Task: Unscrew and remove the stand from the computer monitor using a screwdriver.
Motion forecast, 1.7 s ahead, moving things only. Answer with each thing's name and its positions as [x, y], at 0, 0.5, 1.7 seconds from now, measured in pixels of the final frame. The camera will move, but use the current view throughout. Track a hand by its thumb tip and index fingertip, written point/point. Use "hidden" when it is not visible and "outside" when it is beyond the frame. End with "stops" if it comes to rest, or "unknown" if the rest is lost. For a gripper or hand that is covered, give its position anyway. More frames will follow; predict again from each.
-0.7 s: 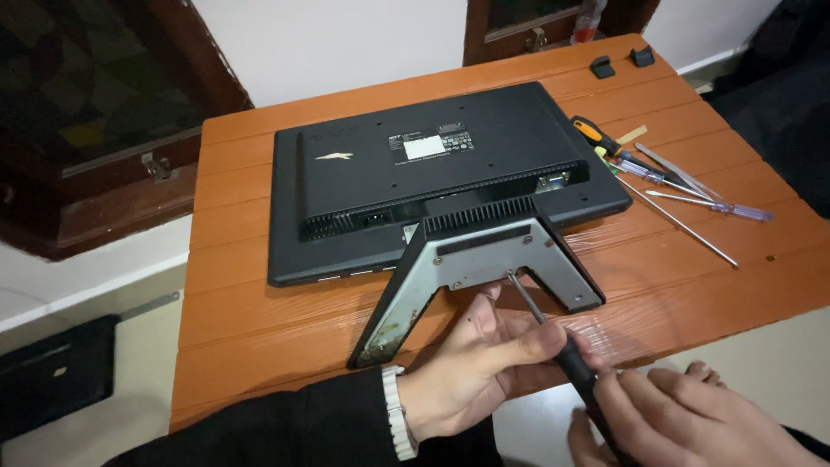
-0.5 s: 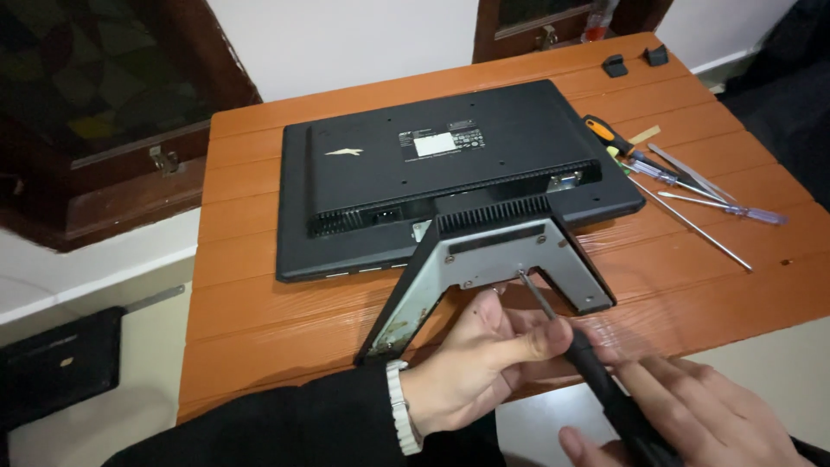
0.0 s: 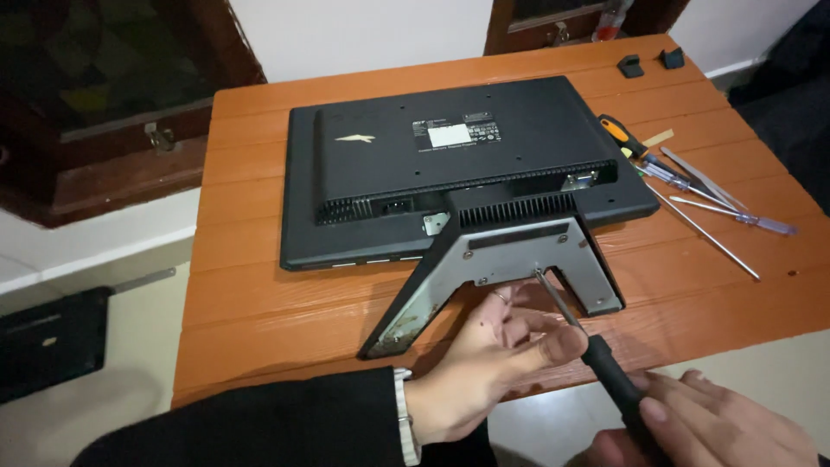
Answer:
left hand: [573, 335]/[547, 302] [562, 330]/[559, 286] [553, 362]/[551, 283]
right hand: [627, 434]/[645, 382] [615, 440]/[645, 390] [650, 411]/[620, 370]

